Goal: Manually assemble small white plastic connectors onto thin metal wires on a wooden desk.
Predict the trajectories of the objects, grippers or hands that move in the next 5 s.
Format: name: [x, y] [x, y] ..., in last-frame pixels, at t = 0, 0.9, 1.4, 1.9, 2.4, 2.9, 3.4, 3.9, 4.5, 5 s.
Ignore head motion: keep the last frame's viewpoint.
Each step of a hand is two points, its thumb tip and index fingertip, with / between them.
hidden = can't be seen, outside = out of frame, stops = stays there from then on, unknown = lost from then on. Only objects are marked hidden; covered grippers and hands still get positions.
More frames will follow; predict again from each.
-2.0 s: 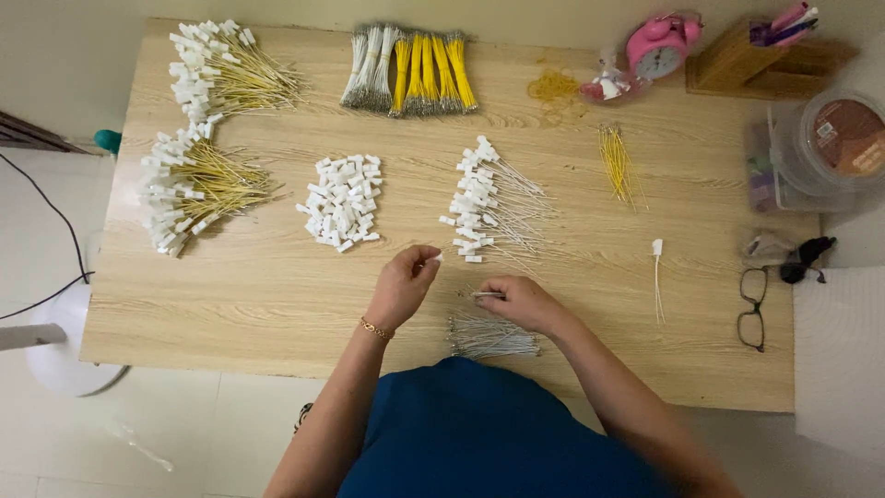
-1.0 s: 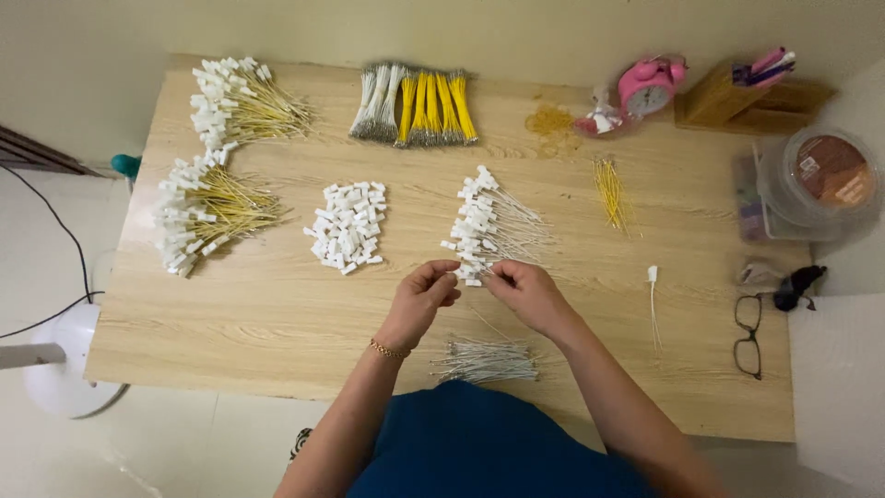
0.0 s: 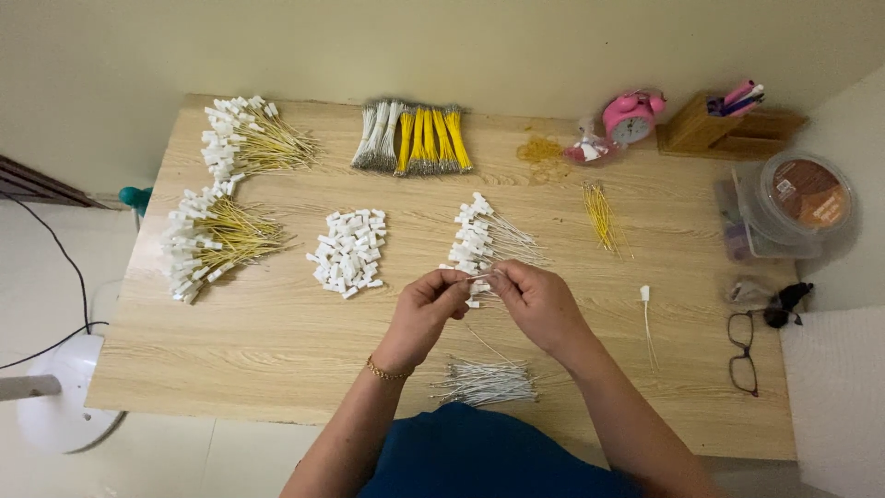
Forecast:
small white plastic connector: hidden hidden hidden hidden hidden hidden hidden hidden [440, 270] [466, 276]
small bunch of thin white wires: [494, 277] [520, 271] [516, 276] [513, 287] [517, 289] [508, 290] [487, 290] [489, 281] [494, 268] [498, 279]
left hand: [468, 287]/[470, 281] [474, 289]/[478, 278] [460, 278]/[471, 268] [473, 292]/[477, 289] [454, 277]/[464, 274] [458, 283]/[465, 279] [459, 287]/[461, 285] [380, 297]/[379, 291] [434, 270]/[436, 260] [462, 277]/[467, 273]
right hand: [497, 279]/[492, 283] [506, 269]/[497, 273] [502, 278]/[497, 288] [500, 295]/[492, 299] [501, 297]/[498, 294] [494, 298]/[494, 293] [476, 299]/[479, 294] [487, 287]/[483, 287] [481, 278]/[480, 275] [483, 287]/[478, 280]

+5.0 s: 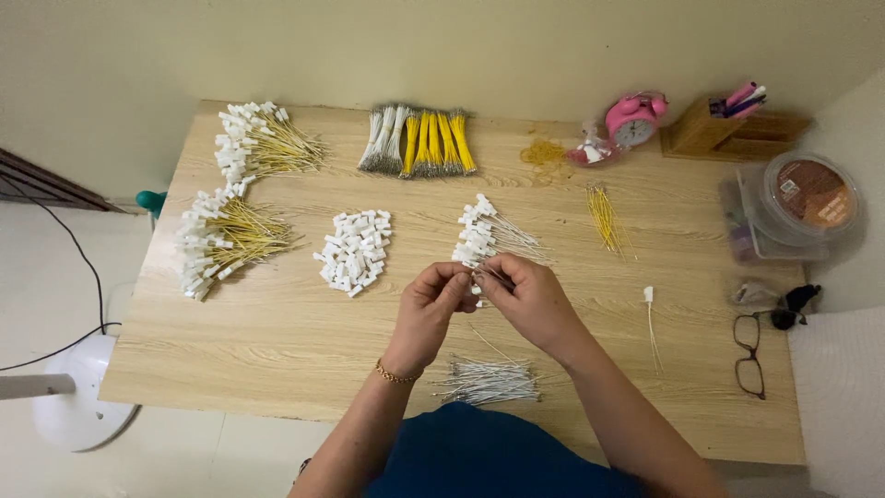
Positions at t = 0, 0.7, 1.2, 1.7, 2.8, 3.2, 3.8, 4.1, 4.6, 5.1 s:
small bunch of thin white wires: [498, 277] [500, 280] [497, 280] [500, 276] [493, 277] [480, 292] [495, 270] [502, 273] [496, 286] [500, 284]
left hand: [463, 276]/[468, 272] [439, 267]/[446, 248] [446, 274]/[454, 250] [452, 274]/[458, 253] [461, 274]/[463, 261] [457, 293]/[457, 283] [366, 297]/[366, 288] [374, 299]/[374, 290] [394, 290]/[383, 282] [409, 286]/[403, 272]
right hand: [483, 284]/[479, 279] [482, 285]/[484, 278] [487, 284]/[489, 281] [495, 282]/[489, 276] [480, 283]/[481, 276] [474, 297]/[476, 296] [493, 277]/[494, 278] [495, 280]/[493, 279] [485, 294]/[482, 293] [483, 295]/[480, 287]

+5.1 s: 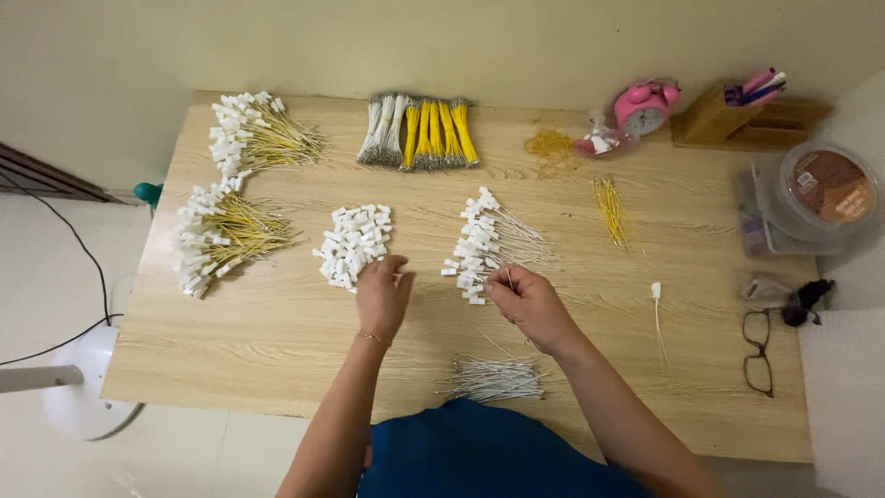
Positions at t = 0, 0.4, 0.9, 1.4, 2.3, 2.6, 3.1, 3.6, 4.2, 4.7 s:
small white plastic connector: hidden hidden hidden hidden hidden hidden hidden [457, 266] [465, 280] [469, 281]
small bunch of thin white wires: [506, 279] [508, 277] [508, 284] [504, 285] [490, 287] [489, 285] [499, 265] [502, 275] [511, 286] [509, 285]
left hand: [412, 279]/[405, 264] [468, 277]/[475, 268] [449, 269]/[456, 257] [449, 271]/[456, 265] [466, 277]/[466, 276] [426, 275]/[417, 261] [385, 276]/[385, 269] [452, 273]/[456, 258] [447, 277]/[460, 269] [453, 279]/[463, 271]
right hand: [488, 291]/[485, 283] [488, 289]/[486, 283] [489, 294]/[486, 289] [485, 292]/[487, 288] [485, 294]/[487, 290] [484, 293]/[484, 291] [495, 277]/[490, 257] [491, 280]/[488, 267] [498, 289]/[491, 291] [498, 287]/[491, 289]

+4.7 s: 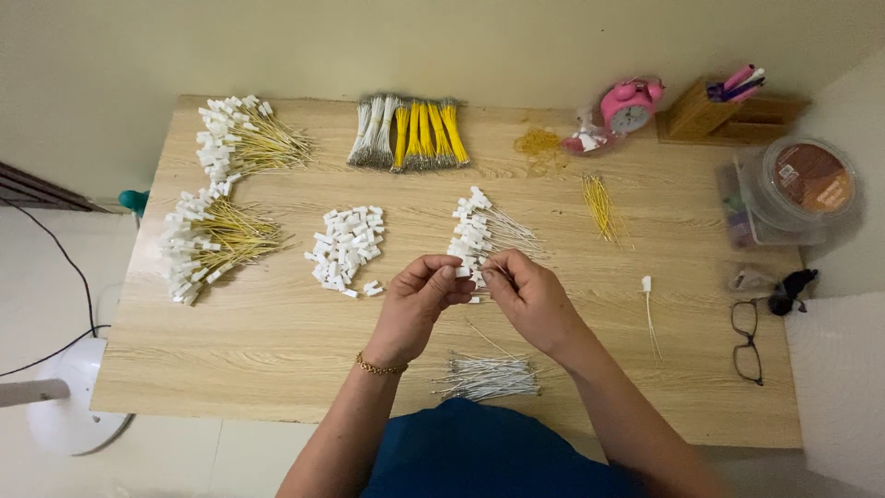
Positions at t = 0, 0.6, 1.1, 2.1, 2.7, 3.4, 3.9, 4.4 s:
left hand: [446, 269]/[456, 262] [452, 269]/[459, 265] [382, 288]/[376, 274] [388, 301]/[381, 292] [449, 279]/[454, 259] [448, 282]/[451, 265] [455, 278]/[455, 267] [389, 304]/[375, 288]
right hand: [489, 274]/[483, 277] [475, 278]/[472, 279] [483, 278]/[481, 277] [477, 285]/[474, 276] [488, 283]/[487, 280] [490, 280]/[485, 275] [473, 280]/[476, 278] [486, 279]/[487, 276]

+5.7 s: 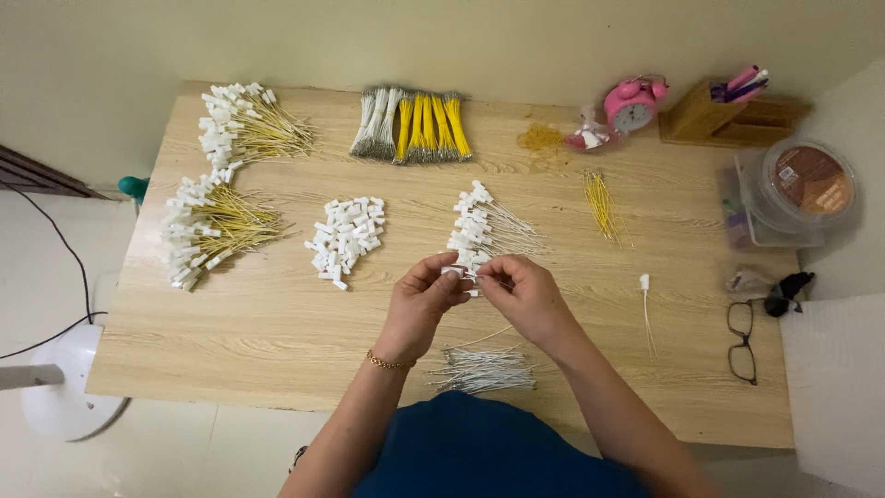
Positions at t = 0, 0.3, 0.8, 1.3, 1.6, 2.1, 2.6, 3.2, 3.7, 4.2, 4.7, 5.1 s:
small white plastic connector: [452, 271] [458, 271] [463, 272] [466, 270] [471, 278] hidden hidden hidden hidden hidden hidden hidden
small white plastic connector: [339, 284] [339, 284] [339, 284] [339, 284] [339, 284] [339, 278] [355, 270] [438, 276] [453, 276] [475, 286] stops
thin white wire: hidden hidden hidden hidden hidden hidden hidden [483, 292] [505, 286] [499, 286] [499, 289] [492, 292]
left hand: [453, 275]/[455, 257] [456, 273]/[460, 253] [462, 274]/[461, 259] [467, 274]/[465, 264] [464, 276]/[456, 263] [357, 281]/[332, 274] [362, 280]/[355, 270] [437, 278]/[438, 266] [459, 284]/[461, 254] [466, 289]/[473, 274] stops
right hand: [482, 288]/[481, 279] [487, 284]/[487, 282] [487, 279]/[485, 273] [485, 281]/[486, 280] [481, 280]/[483, 276] [459, 335]/[466, 333] [464, 336]/[475, 335] [475, 299]/[474, 292] [488, 290]/[487, 283] [499, 286]/[499, 285] [498, 288]/[494, 288] [491, 293]/[493, 293]

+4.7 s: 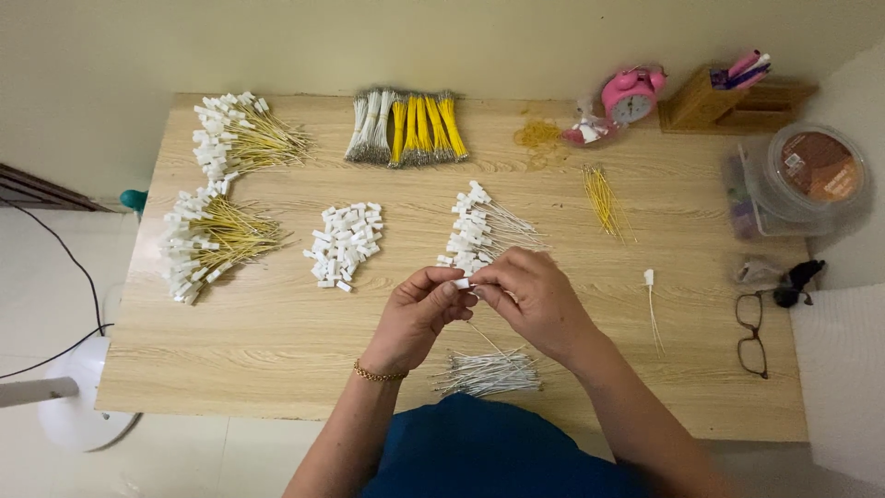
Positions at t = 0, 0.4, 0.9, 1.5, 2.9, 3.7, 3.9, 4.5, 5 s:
small white plastic connector: [343, 286] [343, 286] [343, 286] [345, 276] [445, 279] [457, 278] [463, 272] hidden hidden
thin white wire: [485, 338] [485, 338] [485, 338] [470, 329] [486, 275] [481, 281] [486, 281] hidden hidden
left hand: [449, 285]/[459, 274] [453, 287]/[460, 277] [454, 296]/[457, 290] [355, 285]/[339, 288] [429, 265]/[451, 260] [446, 273]/[454, 272] [454, 274]/[459, 272] [379, 264]/[368, 252] [372, 253]/[370, 248]
right hand: [482, 285]/[478, 285] [477, 290]/[479, 290] [471, 302]/[475, 298] [471, 335]/[477, 333] [479, 280]/[477, 278] [475, 284]/[475, 285] [479, 286]/[478, 284] [482, 287]/[481, 279] [469, 352]/[477, 348]

